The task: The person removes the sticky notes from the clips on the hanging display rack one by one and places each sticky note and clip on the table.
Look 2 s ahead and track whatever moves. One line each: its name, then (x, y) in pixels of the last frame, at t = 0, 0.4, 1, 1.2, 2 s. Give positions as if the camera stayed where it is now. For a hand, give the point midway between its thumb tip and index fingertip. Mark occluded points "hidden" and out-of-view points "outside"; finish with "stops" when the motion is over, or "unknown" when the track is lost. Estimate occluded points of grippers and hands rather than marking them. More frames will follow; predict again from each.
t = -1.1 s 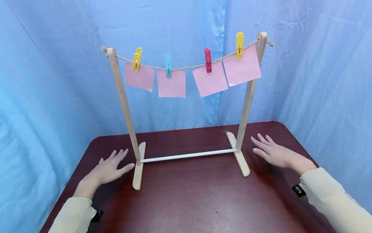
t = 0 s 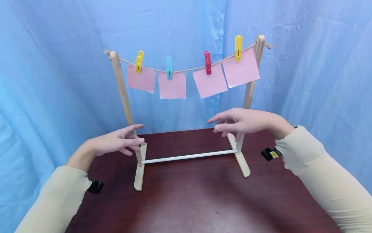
left hand: (147, 133) (153, 127) (154, 108) (156, 105) (154, 95)
right hand: (215, 127) (195, 114) (169, 94) (161, 84) (150, 68)

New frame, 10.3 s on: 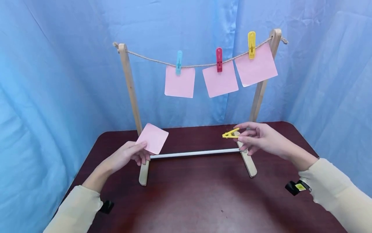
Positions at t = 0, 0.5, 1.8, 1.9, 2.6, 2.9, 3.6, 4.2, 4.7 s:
pink sticky note: (152, 138) (156, 152) (161, 171) (161, 171) (165, 174) stops
yellow clothespin: (231, 134) (236, 145) (233, 157) (233, 157) (236, 159) (235, 159) (237, 161) stops
left hand: (153, 150) (156, 160) (160, 175) (160, 175) (162, 176) (162, 174) (161, 168) (161, 168) (161, 173)
right hand: (238, 135) (243, 145) (241, 155) stops

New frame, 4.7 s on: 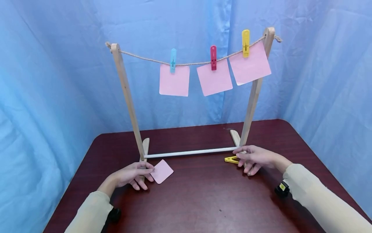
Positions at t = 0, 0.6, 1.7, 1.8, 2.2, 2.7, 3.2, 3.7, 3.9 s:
left hand: (157, 170) (157, 173) (159, 163) (160, 159) (166, 149) (168, 135) (172, 114) (172, 98) (173, 97)
right hand: (238, 154) (234, 153) (229, 150) (228, 149) (225, 139) (220, 125) (203, 100) (191, 71) (190, 63)

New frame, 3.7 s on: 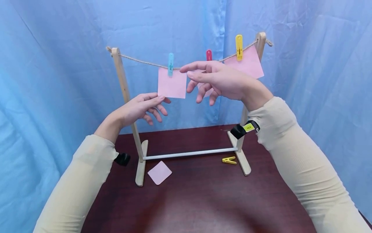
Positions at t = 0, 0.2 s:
right hand: (188, 73) (187, 66)

